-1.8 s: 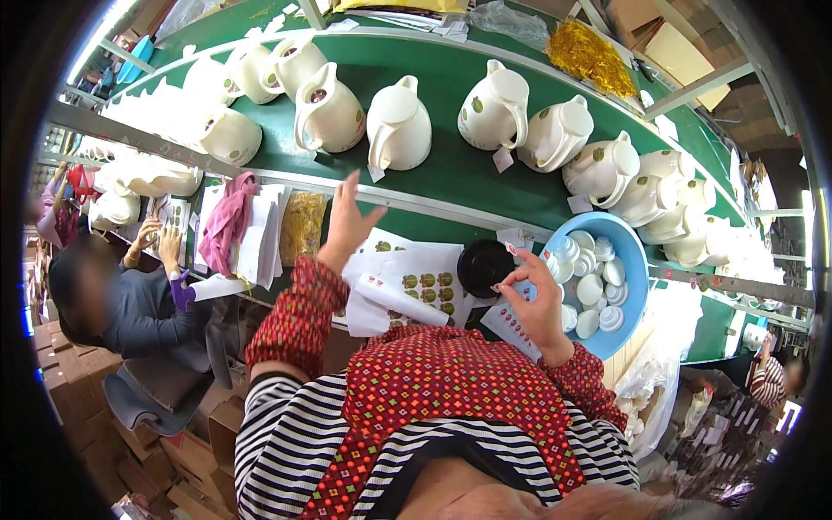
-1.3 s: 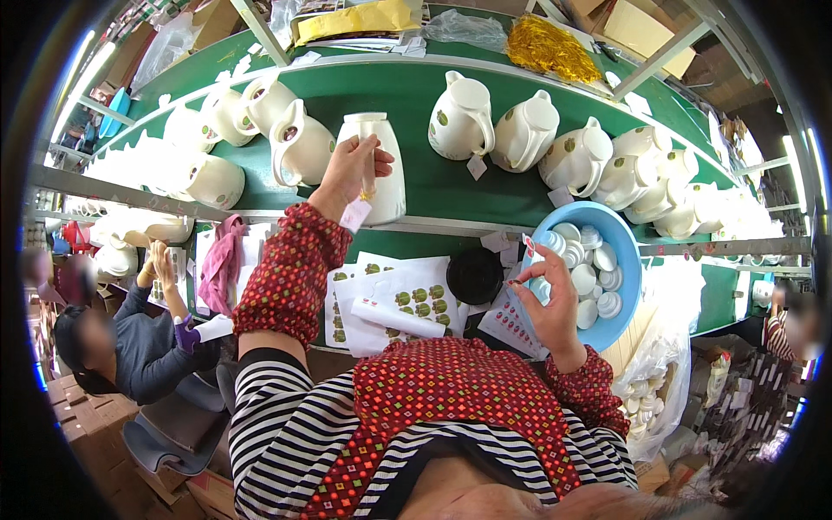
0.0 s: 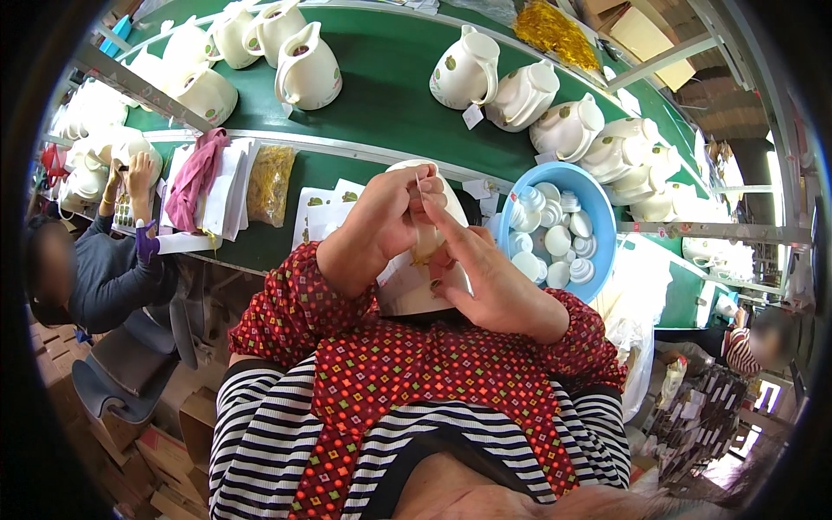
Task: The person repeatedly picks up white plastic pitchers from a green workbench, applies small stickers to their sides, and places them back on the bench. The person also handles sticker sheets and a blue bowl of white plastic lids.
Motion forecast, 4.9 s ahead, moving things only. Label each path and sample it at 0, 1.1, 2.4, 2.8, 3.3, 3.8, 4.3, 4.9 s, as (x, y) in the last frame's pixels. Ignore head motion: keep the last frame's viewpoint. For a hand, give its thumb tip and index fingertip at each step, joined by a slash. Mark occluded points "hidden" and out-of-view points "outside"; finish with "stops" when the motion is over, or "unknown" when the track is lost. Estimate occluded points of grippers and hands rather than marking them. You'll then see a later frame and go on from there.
white plastic pitcher: (419, 247) (404, 99) (420, 61) stops
white plastic pitcher: (308, 70) (308, 70) (394, 197) (410, 250) (408, 247) (417, 227) (413, 183) (406, 187)
small red and green sticker: hidden (514, 201) (439, 243) (422, 291) (414, 287) (414, 281) hidden hidden
left hand: (426, 165)/(428, 171) (415, 97)/(419, 127) (355, 131)/(363, 136) (408, 170)/(416, 171) (406, 168)/(415, 168) (406, 163)/(421, 168) (395, 214)/(395, 233) (408, 215)/(375, 170)
right hand: (445, 286)/(429, 194) (480, 251)/(514, 204) (450, 251)/(456, 241) (427, 296)/(426, 287) (419, 299)/(419, 283) (417, 295)/(443, 206) (511, 230)/(518, 199) (519, 209)/(543, 197)

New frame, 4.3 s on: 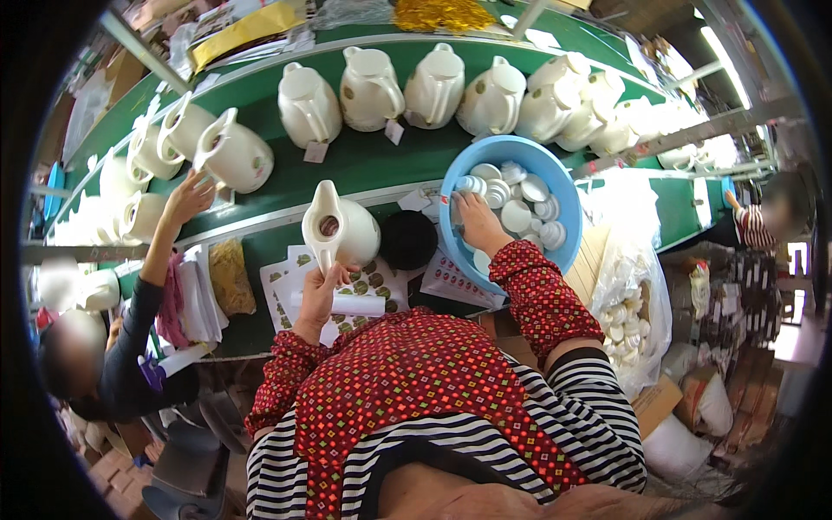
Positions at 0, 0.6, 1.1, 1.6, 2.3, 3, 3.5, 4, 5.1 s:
white plastic pitcher: (342, 230) (334, 239) (317, 251) (319, 253) (323, 250) (331, 237) (340, 218) (363, 139) (377, 141)
white plastic pitcher: (235, 153) (235, 153) (235, 153) (235, 153) (235, 153) (235, 153) (235, 153) (235, 153) (307, 214)
white plastic lid: hidden (471, 189) (318, 243) (324, 239) (323, 242) (325, 231) (337, 202) (359, 128) (378, 119)
left hand: (339, 265)/(347, 281) (349, 261)/(305, 233) (356, 259)/(309, 230) (357, 259)/(310, 228) (357, 259)/(311, 229) (361, 260)/(311, 234) (365, 243)/(320, 222) (387, 178)/(355, 147) (294, 237)/(275, 221)
right hand: (463, 226)/(457, 193) (457, 206)/(476, 184) (339, 258)/(306, 218) (360, 239)/(314, 238) (346, 259)/(315, 222) (331, 254)/(319, 215) (323, 218)/(339, 186) (357, 140)/(361, 108) (471, 207)/(476, 173)

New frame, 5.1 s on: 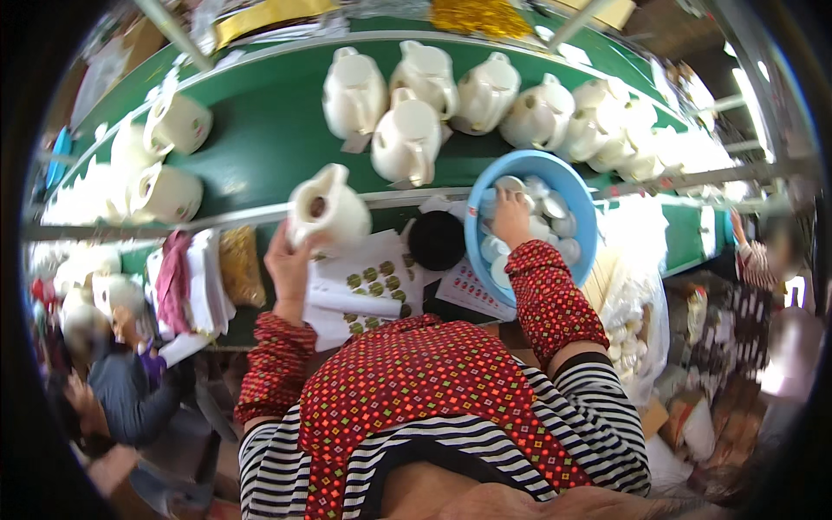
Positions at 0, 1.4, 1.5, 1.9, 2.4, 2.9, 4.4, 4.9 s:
white plastic pitcher: (329, 212) (337, 254) (335, 254) (336, 253) (332, 254) (341, 246) stops
curled sheet of red stickers: (354, 303) (354, 303) (354, 303) (354, 303) (354, 303) (354, 303) (313, 375) (308, 378)
white plastic lid: (510, 190) (342, 242) (338, 243) (341, 243) (338, 244) (339, 237) stops
left hand: (314, 233)/(294, 215) (374, 260)/(324, 229) (374, 260)/(324, 229) (374, 261)/(324, 227) (372, 260)/(322, 229) (370, 263)/(321, 241) (336, 361)/(307, 332) (324, 334)/(330, 330)
right hand: (490, 219)/(500, 185) (369, 246)/(338, 224) (365, 252)/(331, 214) (368, 248)/(331, 222) (360, 262)/(325, 240) (355, 255)/(325, 228) (353, 352)/(340, 332) (346, 334)/(338, 322)

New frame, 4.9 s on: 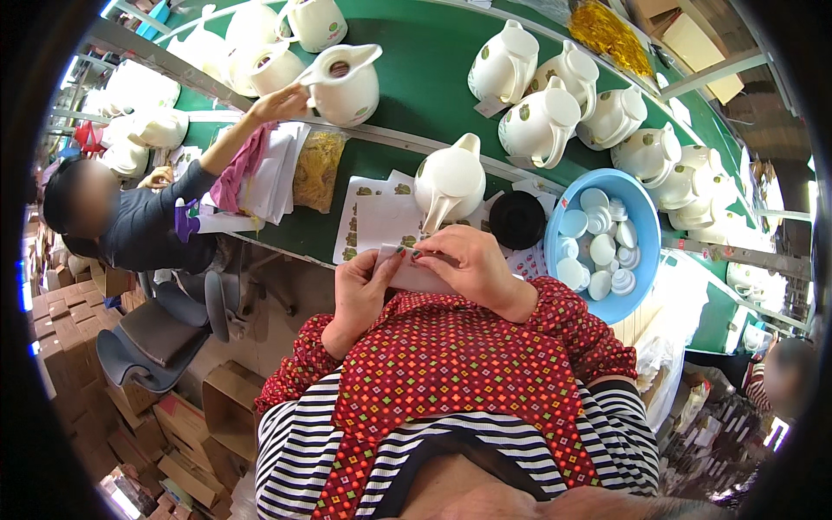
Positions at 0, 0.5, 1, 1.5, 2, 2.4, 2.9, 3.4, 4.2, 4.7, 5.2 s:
white plastic pitcher: (450, 182) (450, 182) (452, 180) (473, 206) (469, 246) (467, 249) (467, 250) (475, 247) (460, 70) stops
white plastic pitcher: (343, 86) (343, 86) (343, 86) (343, 86) (343, 86) (343, 86) (343, 86) (343, 86) (343, 86) (343, 86) (403, 85)
curled sheet of red stickers: (413, 270) (418, 260) (426, 258) stops
white plastic lid: (455, 173) (455, 173) (455, 173) (453, 148) hidden hidden hidden hidden (468, 45) stops
small red and green sticker: (416, 256) (433, 246) (490, 243) (506, 258) (491, 279) (477, 289) (475, 291) hidden hidden hidden hidden
left hand: (397, 257)/(403, 256) (387, 240)/(395, 246) (433, 244)/(435, 228) (458, 156)/(464, 170) (458, 182)/(466, 196) (474, 186)/(476, 202) (475, 188)/(477, 203) (477, 191)/(479, 208) (470, 96)/(472, 102) (378, 89)/(342, 57) (390, 109)/(357, 90)
right hand: (425, 263)/(421, 248) (442, 251)/(442, 243) (497, 249)/(498, 243) (514, 272)/(512, 268) (492, 278)/(493, 271) (480, 297)/(482, 284) (479, 298)/(480, 283) (478, 272)/(508, 227) (529, 265)/(542, 240) (578, 239)/(588, 219) (555, 230)/(571, 211)

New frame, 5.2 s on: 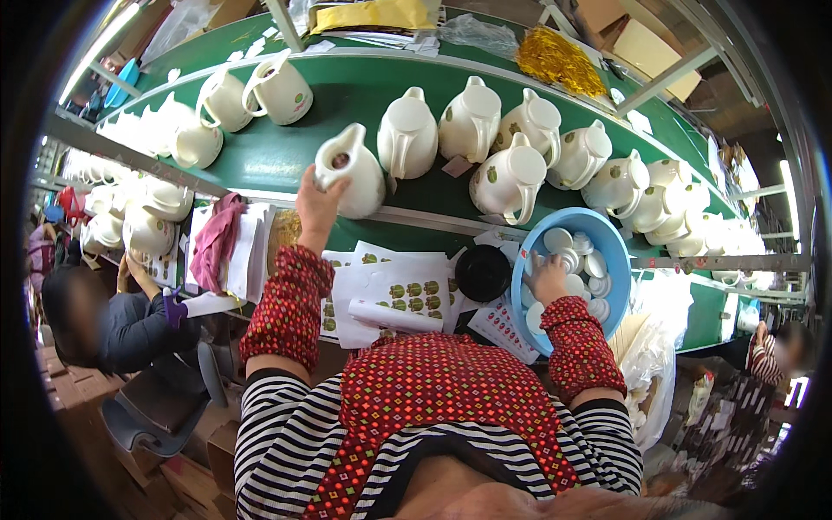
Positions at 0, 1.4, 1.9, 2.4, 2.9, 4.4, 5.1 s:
white plastic pitcher: (348, 175) (384, 255) (385, 258) (385, 257) (387, 254) (418, 245) (415, 231)
white plastic lid: hidden (393, 246) (394, 249) (396, 247) (397, 242) (438, 232) (419, 219)
left hand: (347, 183)/(314, 167) (412, 271)/(378, 232) (412, 273)/(379, 233) (413, 273)/(381, 233) (414, 272)/(381, 233) (451, 256)/(417, 231) (381, 329)/(382, 304)
right hand: (524, 273)/(538, 251) (402, 268)/(391, 212) (425, 253)/(388, 261) (412, 267)/(387, 229) (424, 252)/(393, 227) (427, 231)/(443, 200) (415, 240)/(412, 203)

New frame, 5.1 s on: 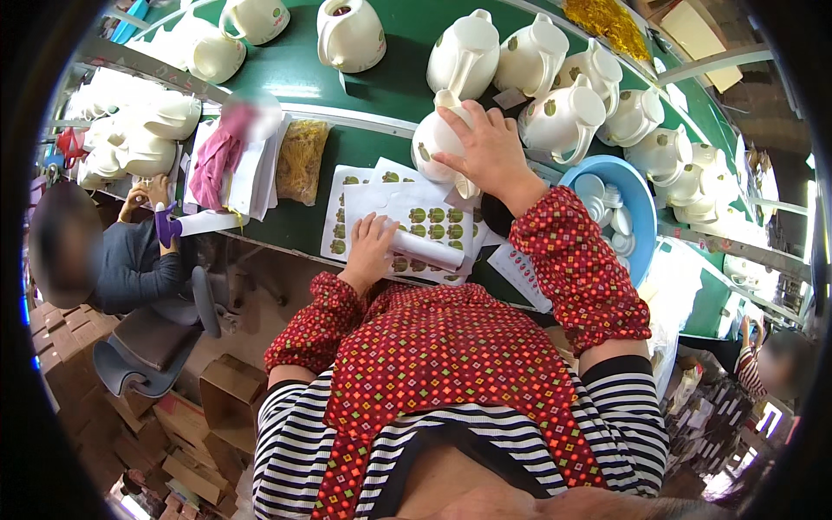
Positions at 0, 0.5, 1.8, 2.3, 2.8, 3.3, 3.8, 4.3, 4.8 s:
white plastic pitcher: (445, 146) (451, 143) (451, 143) (456, 141) (455, 198) (450, 236) (457, 244) stops
curled sheet of red stickers: (419, 248) (416, 253) (426, 232) (441, 243) (441, 243) hidden hidden hidden hidden
small red and green sticker: hidden hidden (506, 219) (523, 244) (535, 284) (481, 309) (480, 300) (465, 303) (461, 297)
left hand: (391, 255)/(396, 227) (398, 253)/(402, 230) (380, 205)/(381, 212) (451, 172)/(477, 118) (467, 126)/(470, 126) (480, 167)/(490, 174) (494, 175)/(499, 175) (487, 174)/(493, 174) (478, 174)/(482, 168)
right hand: (445, 154)/(447, 113) (420, 262)/(424, 232) (514, 220)/(515, 214) (527, 247)/(528, 243) (547, 285)/(544, 282) (485, 294)/(480, 297) (481, 312)/(488, 295) (468, 318)/(476, 301) (456, 285)/(505, 213)

